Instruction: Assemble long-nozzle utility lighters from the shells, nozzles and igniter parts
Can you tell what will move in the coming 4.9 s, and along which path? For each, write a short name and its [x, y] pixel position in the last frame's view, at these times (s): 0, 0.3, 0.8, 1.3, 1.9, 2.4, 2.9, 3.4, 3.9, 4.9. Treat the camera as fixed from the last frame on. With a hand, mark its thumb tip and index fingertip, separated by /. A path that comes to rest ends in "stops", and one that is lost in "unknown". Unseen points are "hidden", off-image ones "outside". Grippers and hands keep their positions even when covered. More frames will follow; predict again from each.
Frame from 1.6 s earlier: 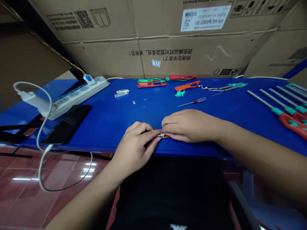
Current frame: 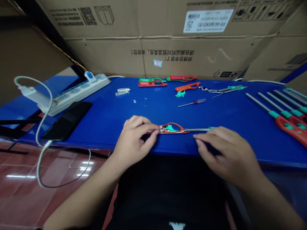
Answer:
orange lighter shell cover: [188, 87] [188, 87] [188, 87] [188, 87] [188, 87] [188, 87] [186, 88] [176, 88] [169, 119] [170, 127]
left hand: [156, 131]/[159, 130] [157, 134]/[161, 131] [162, 138]/[170, 131] [163, 138]/[170, 131] [164, 139]/[171, 131] [163, 136]/[168, 125] [151, 77]/[151, 79] [167, 94]/[172, 76] [162, 127]/[163, 113] [161, 131]/[163, 122]
right hand: [200, 141]/[195, 138] [192, 143]/[184, 138] [181, 135]/[176, 133] [179, 136]/[175, 132] [180, 135]/[175, 132] [195, 120]/[191, 119] [195, 90]/[191, 87] [183, 88]/[175, 86] [179, 126]/[175, 112] [190, 119]/[185, 118]

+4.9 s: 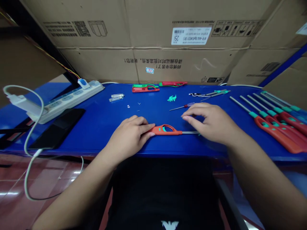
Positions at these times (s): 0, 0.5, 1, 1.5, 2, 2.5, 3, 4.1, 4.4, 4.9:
orange long-nozzle lighter body: [173, 131] [172, 132] [164, 133] [161, 134] [162, 134] [159, 134] [166, 133] [183, 129] [174, 130] [172, 135]
orange lighter shell cover: [163, 130] [162, 131] [157, 133] [154, 133] [156, 134] [154, 134] [158, 134] [169, 143] [161, 142] [160, 145]
left hand: [154, 134]/[156, 126] [148, 137]/[156, 126] [149, 138]/[156, 126] [149, 138]/[156, 125] [150, 141]/[153, 128] [145, 141]/[148, 134] [145, 140]/[148, 132] [166, 149]/[166, 150] [162, 147]/[158, 156] [159, 153]/[152, 162]
right hand: [180, 122]/[177, 121] [180, 132]/[178, 134] [166, 137]/[161, 129] [163, 135]/[157, 129] [162, 137]/[157, 129] [163, 136]/[159, 129] [170, 138]/[168, 126] [179, 123]/[178, 141] [179, 129]/[173, 129] [199, 107]/[195, 112]

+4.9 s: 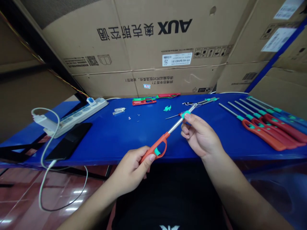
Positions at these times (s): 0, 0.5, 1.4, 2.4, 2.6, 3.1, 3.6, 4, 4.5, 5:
orange long-nozzle lighter body: [164, 139] [164, 139] [164, 139] [177, 140] [175, 142] [168, 147] [171, 139] [174, 135] stops
orange lighter shell cover: [155, 148] [155, 151] [157, 158] [165, 142] [164, 145] [163, 148] [163, 140] [164, 136] stops
tiny screw: [137, 122] [137, 122] [137, 122] [137, 122] [137, 122] [137, 122] [137, 122] [138, 122] [138, 122] [145, 115]
left hand: [155, 156]/[151, 165] [155, 154]/[157, 164] [154, 148]/[163, 161] [157, 143]/[160, 141] [161, 151]/[163, 140] [157, 152]/[161, 144] [155, 145]/[159, 138] [151, 129]/[154, 127] [139, 124]/[138, 124] [147, 117]/[149, 118]
right hand: [183, 116]/[182, 119] [169, 129]/[163, 129] [163, 127]/[156, 131] [176, 147]/[175, 145] [175, 146]/[174, 146] [170, 149]/[168, 146] [174, 144]/[170, 142] [181, 117]/[177, 114] [172, 115]/[171, 111] [149, 120]/[148, 116]

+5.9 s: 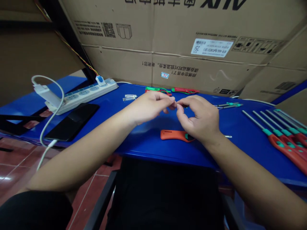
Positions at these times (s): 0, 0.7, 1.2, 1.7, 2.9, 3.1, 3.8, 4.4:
orange long-nozzle lighter body: [185, 136] [181, 134] [183, 133] [180, 136] [181, 137] [185, 137] [191, 135] [192, 137]
small screwdriver with red-purple handle: [203, 115] [203, 115] [203, 115] [203, 115] [203, 115] [199, 116] [191, 118] [183, 117]
tiny screw: [176, 103] [170, 130] [170, 130] [164, 136] hidden hidden hidden hidden
left hand: [174, 103]/[175, 110] [174, 132]/[174, 134] [173, 139]/[171, 129] [167, 143]/[166, 135] [167, 142]/[167, 134] [167, 144]/[166, 134] [168, 146]/[165, 138] [168, 146]/[166, 137]
right hand: [180, 107]/[175, 108] [174, 130]/[173, 131] [175, 130]/[171, 132] [168, 135]/[164, 138] [170, 142]/[165, 139] [183, 128]/[175, 123] [197, 117]/[196, 116] [194, 115]/[193, 107]

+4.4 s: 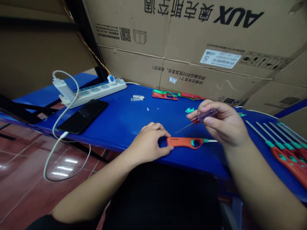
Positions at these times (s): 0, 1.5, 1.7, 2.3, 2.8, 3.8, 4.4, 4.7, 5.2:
small screwdriver with red-purple handle: [195, 121] [182, 127] [180, 127] [178, 133] [176, 133] hidden hidden [175, 131] [176, 131]
right hand: [204, 120]/[203, 112] [183, 120]/[180, 114] [180, 123]/[178, 116] [182, 132]/[167, 123] [176, 133]/[176, 130] [180, 137]/[175, 133] [176, 133]/[184, 130] [182, 135]/[179, 129] [184, 135]/[178, 127]

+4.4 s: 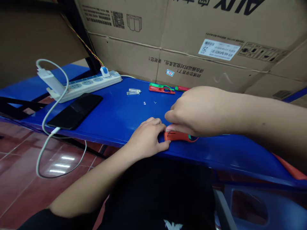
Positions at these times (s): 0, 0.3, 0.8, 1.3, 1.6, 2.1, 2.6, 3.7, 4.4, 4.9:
small screwdriver with red-purple handle: hidden [172, 124] [173, 124] [172, 123] [173, 124] [173, 123] [173, 119] [174, 121] [202, 116] [216, 114]
right hand: [173, 125]/[181, 122] [179, 128]/[176, 122] [181, 127]/[175, 120] [173, 124]/[173, 114] [183, 127]/[175, 120] [182, 125]/[176, 119] [177, 125]/[175, 115] [180, 127]/[176, 116] [177, 126]/[183, 123] [217, 113]/[217, 114]

